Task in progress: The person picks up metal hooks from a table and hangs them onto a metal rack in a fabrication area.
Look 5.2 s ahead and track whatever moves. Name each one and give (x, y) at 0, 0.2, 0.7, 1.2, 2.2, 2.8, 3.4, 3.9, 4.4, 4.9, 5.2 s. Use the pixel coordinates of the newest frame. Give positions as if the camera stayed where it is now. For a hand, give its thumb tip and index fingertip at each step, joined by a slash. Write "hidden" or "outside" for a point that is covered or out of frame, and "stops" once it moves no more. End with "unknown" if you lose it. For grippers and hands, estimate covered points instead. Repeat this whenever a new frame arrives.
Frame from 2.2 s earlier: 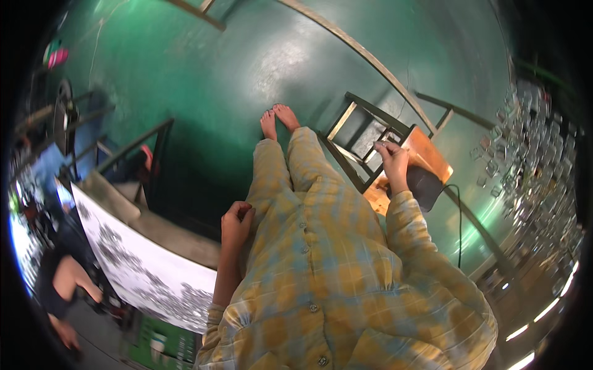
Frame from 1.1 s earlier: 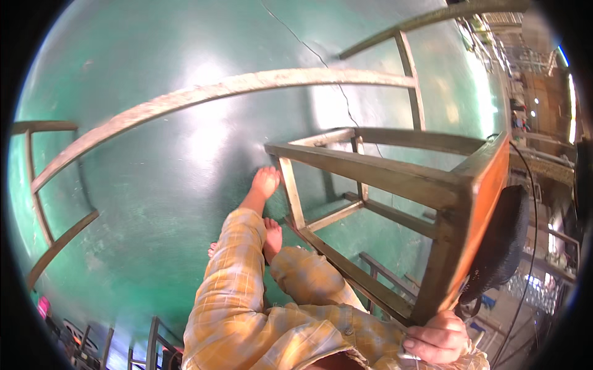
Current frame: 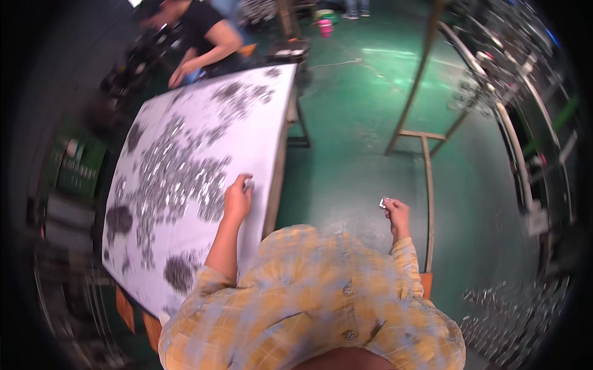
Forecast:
chain of silver buckles and hooks: (383, 203) (329, 217) (248, 254) (227, 246) (215, 237) (218, 246) (219, 229) (225, 202) (236, 205) (238, 215) (236, 224)
silver metal buckle: (247, 183) (224, 210) hidden hidden hidden hidden hidden hidden hidden hidden hidden
left hand: (249, 190)/(250, 178) (231, 215)/(223, 204) (242, 249)/(243, 244) (220, 242)/(219, 240) (206, 233)/(206, 234) (213, 239)/(210, 240) (219, 228)/(215, 227) (239, 235)/(239, 230) (241, 242)/(242, 241) (231, 236)/(232, 234) (225, 227)/(223, 227)
right hand: (383, 200)/(382, 204) (331, 213)/(331, 216) (243, 248)/(249, 253) (236, 246)/(238, 248) (221, 238)/(218, 233) (233, 221)/(230, 212) (215, 219)/(215, 219) (227, 203)/(225, 200) (237, 202)/(236, 201) (240, 212)/(239, 212) (237, 221)/(236, 220)

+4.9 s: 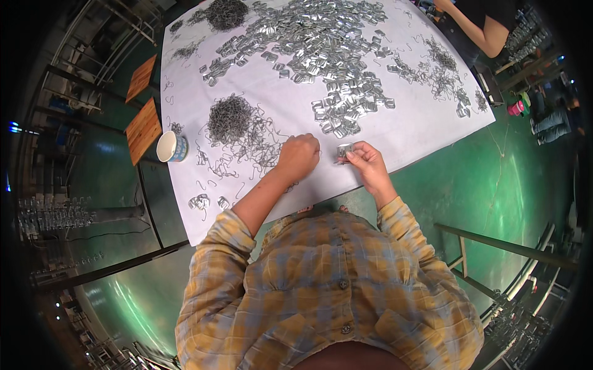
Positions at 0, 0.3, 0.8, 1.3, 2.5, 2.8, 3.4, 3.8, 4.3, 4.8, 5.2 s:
chain of silver buckles and hooks: (343, 153) (334, 157) (326, 162) (320, 158) (331, 151) (339, 142) (350, 141) (347, 135) (330, 136) stops
left hand: (313, 153)/(315, 153) (326, 151)/(324, 149) (318, 153)/(318, 151) (314, 150)/(313, 150) (326, 150)/(325, 143) (291, 138)/(288, 128) (278, 132)/(279, 131) (303, 118)/(301, 116) (320, 128)/(318, 126) (321, 133)/(318, 132) (314, 127)/(311, 125)
right hand: (348, 153)/(347, 151) (338, 158)/(338, 155) (330, 164)/(330, 160) (343, 142)/(344, 135) (336, 135)/(332, 131) (351, 135)/(344, 128) (363, 135)/(357, 128) (350, 131)/(346, 123) (336, 132)/(334, 127) stops

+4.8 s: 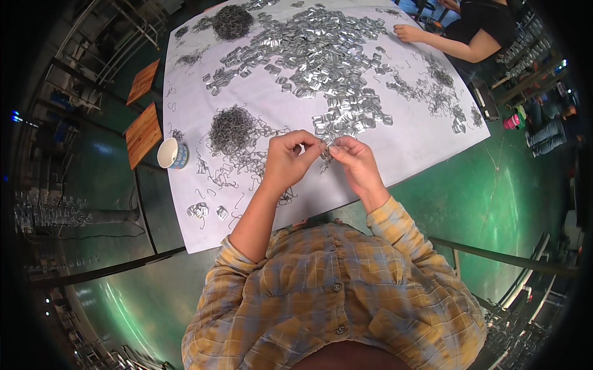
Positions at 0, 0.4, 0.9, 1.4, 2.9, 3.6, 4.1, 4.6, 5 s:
chain of silver buckles and hooks: (327, 153) (328, 154) (326, 156) (318, 159) (329, 162) (343, 151) (340, 150) (340, 148) (344, 152)
left hand: (321, 147)/(319, 147) (315, 142)/(312, 139) (318, 149)/(317, 146) (310, 152)/(311, 149) (323, 156)/(327, 151) (289, 147)/(290, 146) (282, 149)/(282, 149) (286, 148)/(286, 146) (289, 140)/(289, 139)
right hand: (331, 150)/(330, 145) (333, 150)/(332, 145) (332, 153)/(330, 147) (349, 150)/(351, 146) (347, 153)/(341, 141) (357, 146)/(358, 123) (347, 150)/(346, 129) (347, 149)/(345, 126) (352, 150)/(351, 127)

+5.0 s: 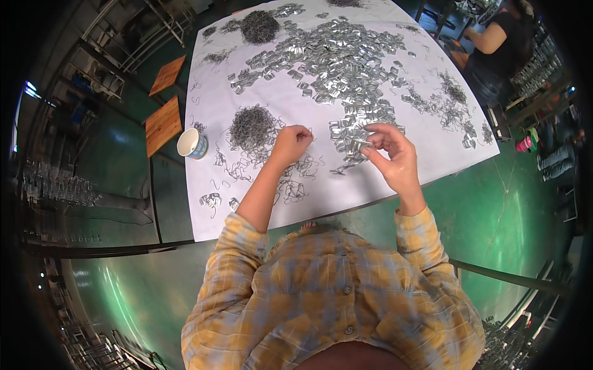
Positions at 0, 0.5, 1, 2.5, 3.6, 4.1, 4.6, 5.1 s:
chain of silver buckles and hooks: (357, 152) (356, 150) (351, 154) (354, 150) (377, 155) (408, 208) (391, 226) (369, 228)
left hand: (307, 141)/(307, 140) (349, 147)/(345, 144) (334, 137)/(331, 134) (340, 137)/(340, 134) (365, 158)/(367, 150) (348, 137)/(344, 125) (343, 162)/(341, 149) (303, 153)/(304, 152)
right hand: (364, 150)/(365, 129) (363, 151)/(364, 127) (359, 152)/(361, 129) (371, 148)/(373, 125) (381, 163)/(389, 159) (422, 208)/(425, 203) (406, 229)/(408, 226) (375, 230)/(377, 227)

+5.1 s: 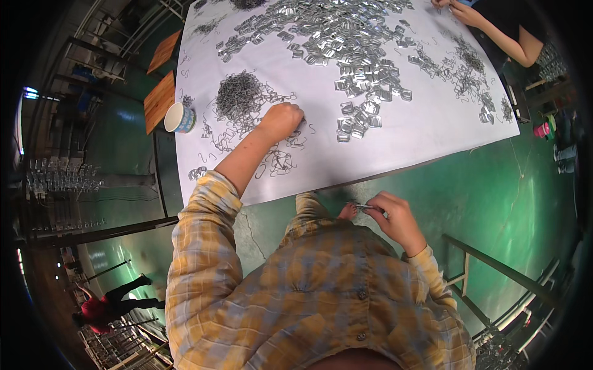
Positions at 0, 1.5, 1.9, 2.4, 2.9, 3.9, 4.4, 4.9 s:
chain of silver buckles and hooks: (363, 207) (347, 198) (344, 196) (346, 194) (342, 208) (341, 193) stops
silver metal buckle: (358, 132) (358, 132) (358, 132) (358, 132) (361, 131) (347, 190) hidden hidden
left hand: (294, 120)/(296, 118) (289, 136)/(300, 129) (327, 179)/(330, 177) (338, 194)/(340, 191) (341, 204)/(342, 200) (315, 179)/(315, 175) (299, 139)/(298, 139) (298, 138)/(297, 138)
right hand: (370, 210)/(372, 206) (351, 203)/(354, 198) (350, 201)/(354, 196) (352, 199)/(353, 192) (362, 136)/(366, 125) (345, 197)/(345, 189) (345, 194)/(346, 188) (339, 193)/(340, 188)

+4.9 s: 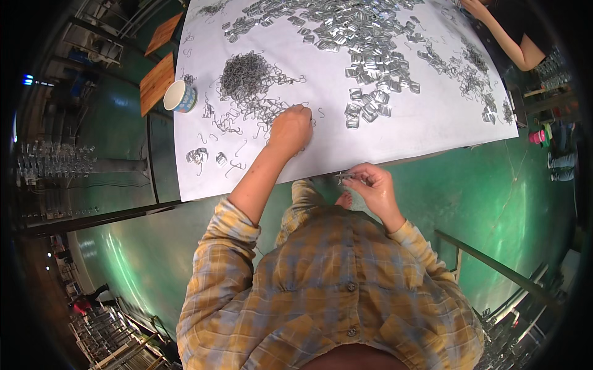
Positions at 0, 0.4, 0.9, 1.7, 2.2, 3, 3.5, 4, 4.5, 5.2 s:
chain of silver buckles and hooks: (346, 177) (345, 176) (344, 177) (340, 182) (347, 174) (356, 176) (354, 185) (360, 188) (358, 191) (367, 192)
silver metal buckle: (352, 122) (352, 122) (352, 122) (355, 120) (368, 159) (356, 173) (365, 183) hidden hidden hidden
left hand: (304, 123)/(303, 122) (333, 167)/(334, 163) (338, 173)/(338, 170) (335, 181)/(337, 177) (340, 168)/(340, 166) (346, 177)/(348, 172) (329, 163)/(332, 156) (289, 105)/(290, 102) (313, 93)/(316, 89) (303, 88)/(302, 89)
right hand: (347, 179)/(348, 174) (349, 177)/(350, 171) (347, 180)/(349, 174) (354, 124)/(358, 119) (367, 163)/(367, 157) (362, 177)/(356, 168) (368, 187)/(366, 181) (369, 196)/(368, 188) stops

